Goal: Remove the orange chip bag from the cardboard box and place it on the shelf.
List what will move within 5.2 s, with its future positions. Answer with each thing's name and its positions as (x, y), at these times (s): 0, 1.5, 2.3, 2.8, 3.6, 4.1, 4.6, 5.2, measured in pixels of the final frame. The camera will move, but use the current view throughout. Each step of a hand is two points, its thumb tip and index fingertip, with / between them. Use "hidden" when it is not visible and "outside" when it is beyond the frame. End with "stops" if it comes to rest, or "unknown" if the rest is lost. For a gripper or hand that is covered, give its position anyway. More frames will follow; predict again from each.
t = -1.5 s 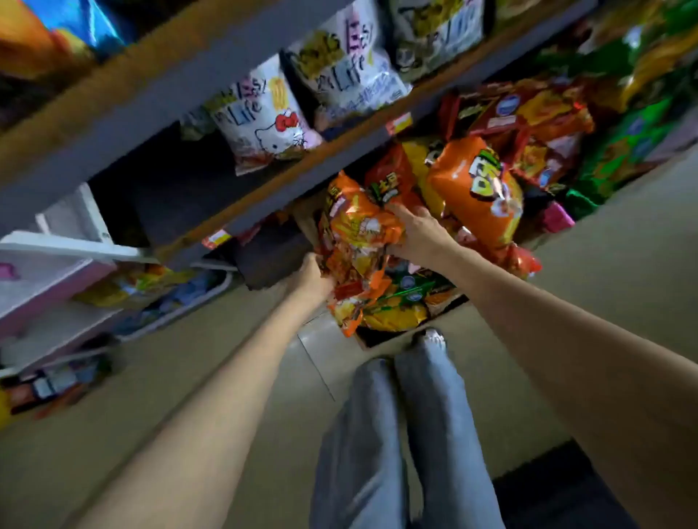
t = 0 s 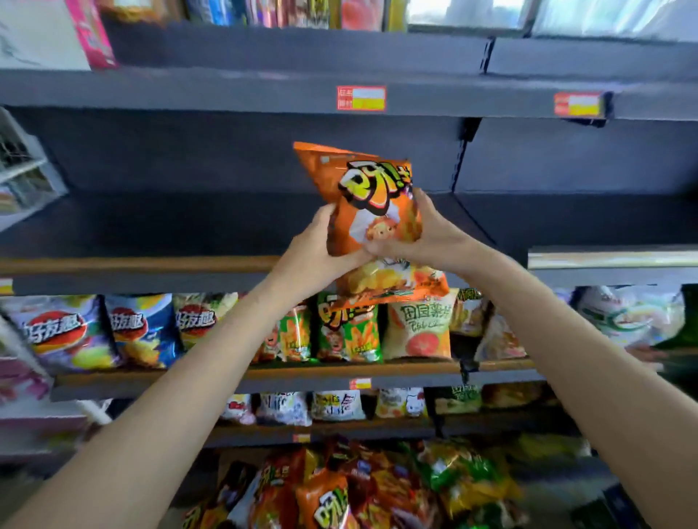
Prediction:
orange chip bag: (374, 224) (439, 150) hidden hidden hidden hidden hidden hidden
orange chip bag: (325, 504) (325, 504) (325, 504) (321, 514) (327, 434) (448, 211) (459, 184) (444, 174)
left hand: (373, 246)/(350, 203) (390, 216)/(390, 197) (287, 504)/(280, 483) outside/(274, 524) (313, 460)/(298, 441) (408, 223)/(383, 211) (447, 227)/(422, 199) (424, 225)/(410, 200)
right hand: (367, 245)/(392, 190) (431, 179)/(475, 157) (338, 501)/(348, 472) (310, 525)/(342, 476) (318, 432)/(339, 363) (442, 183)/(506, 153) (454, 147)/(503, 135) (431, 199)/(485, 160)

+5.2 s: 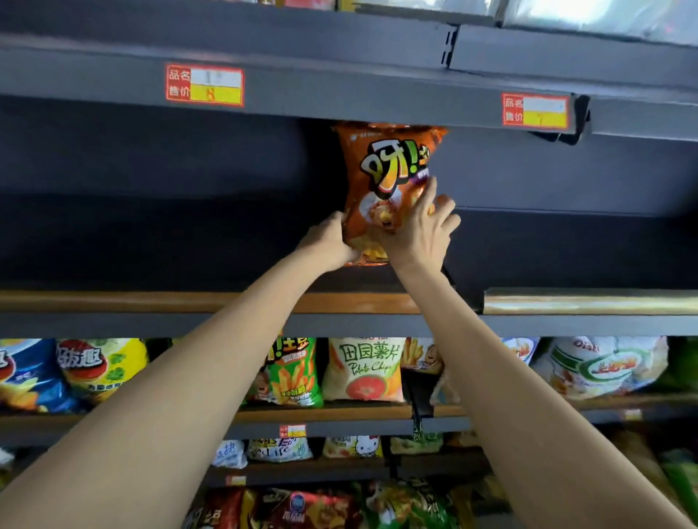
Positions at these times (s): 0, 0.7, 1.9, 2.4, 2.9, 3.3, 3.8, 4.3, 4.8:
orange chip bag: (386, 191) hidden hidden hidden (406, 200) stops
red tomato chip box: (319, 520) (319, 520) (304, 502) outside (59, 364) outside (1, 204) outside outside
left hand: (361, 253)/(348, 221) (162, 520)/(172, 485) outside outside/(229, 520) outside outside outside outside outside
right hand: (369, 223)/(436, 176) (272, 480)/(287, 451) outside/(326, 490) outside/(277, 505) outside outside outside outside outside

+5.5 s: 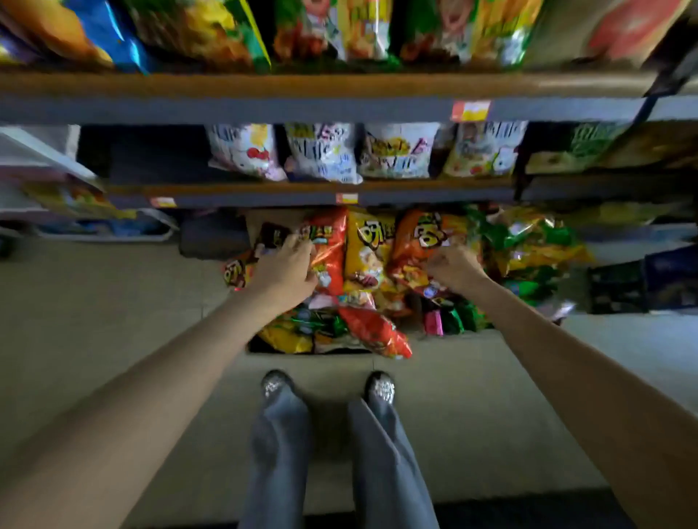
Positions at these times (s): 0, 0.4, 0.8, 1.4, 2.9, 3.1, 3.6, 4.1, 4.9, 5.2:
red chip bag: (326, 249) (326, 254) (324, 270) hidden hidden hidden hidden hidden hidden hidden
yellow chip bag: (369, 251) (369, 251) (369, 251) (369, 251) (369, 251) (369, 251) (369, 251) (369, 251) (322, 222) outside
left hand: (314, 272)/(311, 250) (315, 292)/(304, 280) (279, 296)/(277, 303) unknown
right hand: (422, 267)/(427, 274) (329, 295)/(346, 279) (332, 272)/(332, 270) unknown

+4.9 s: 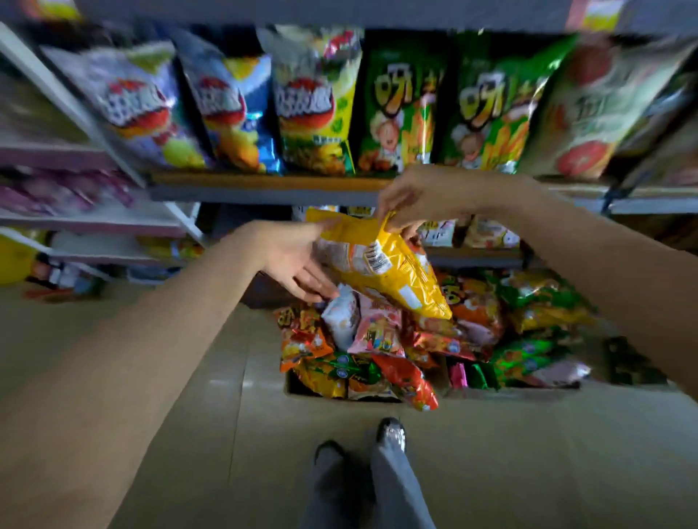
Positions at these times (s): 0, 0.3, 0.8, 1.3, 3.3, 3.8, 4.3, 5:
yellow chip bag: (380, 262) (415, 143) outside outside hidden hidden outside outside
orange chip bag: (471, 303) (471, 303) (471, 303) (471, 303) hidden (432, 267) outside outside
left hand: (342, 218)/(340, 276) (315, 114)/(321, 119) outside outside (400, 318)/(395, 305) (423, 267)/(419, 271) unknown
right hand: (391, 229)/(387, 231) (257, 55)/(228, 91) outside outside unknown

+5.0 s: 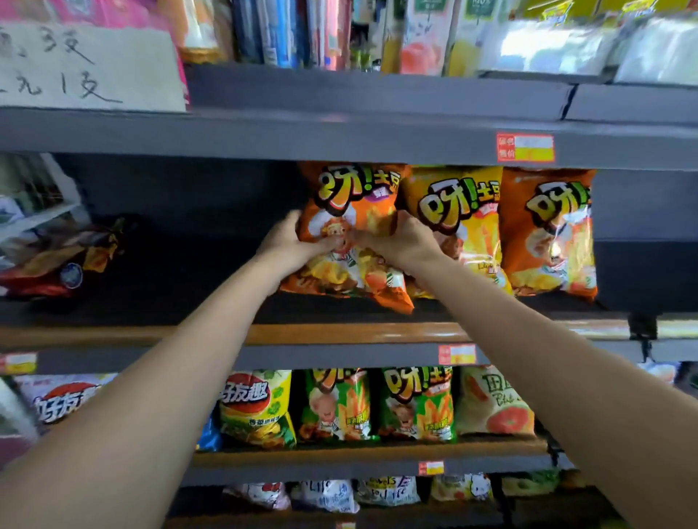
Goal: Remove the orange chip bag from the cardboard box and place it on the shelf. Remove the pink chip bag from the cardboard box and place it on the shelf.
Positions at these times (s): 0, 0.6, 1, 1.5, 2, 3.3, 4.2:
orange chip bag: (349, 232) (345, 199) (349, 218) (349, 218) (349, 218) (349, 218) hidden
pink chip bag: outside outside outside outside outside (420, 401) outside
left hand: (343, 239)/(318, 214) (335, 213)/(321, 194) (329, 316)/(345, 284) outside outside (374, 498)/(341, 435) outside
right hand: (344, 227)/(380, 220) (337, 227)/(370, 208) (406, 280)/(393, 255) outside outside (532, 416)/(489, 393) outside

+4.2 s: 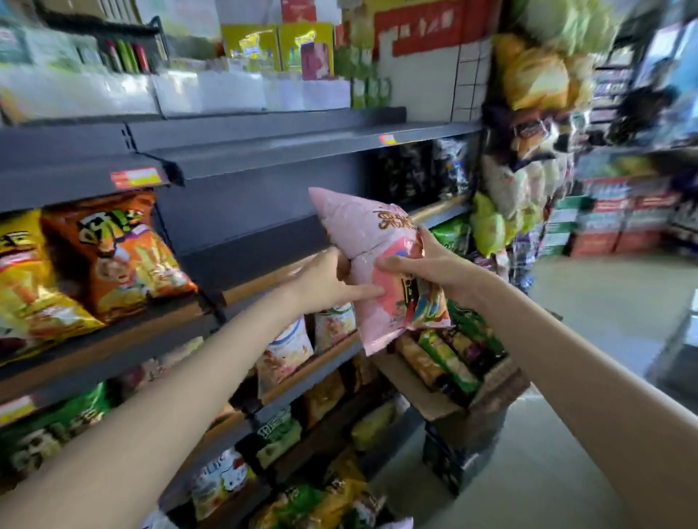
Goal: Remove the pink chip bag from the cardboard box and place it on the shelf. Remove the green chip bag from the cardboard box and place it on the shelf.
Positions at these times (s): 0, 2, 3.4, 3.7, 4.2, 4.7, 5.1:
pink chip bag: (382, 267) (392, 168) hidden hidden hidden hidden hidden
green chip bag: (289, 506) (289, 506) (284, 510) (275, 524) outside outside outside
left hand: (385, 287)/(362, 262) (366, 208)/(360, 201) outside outside outside outside outside
right hand: (368, 262)/(400, 230) (379, 178)/(391, 165) (313, 495)/(315, 479) (279, 502)/(274, 499) outside outside outside

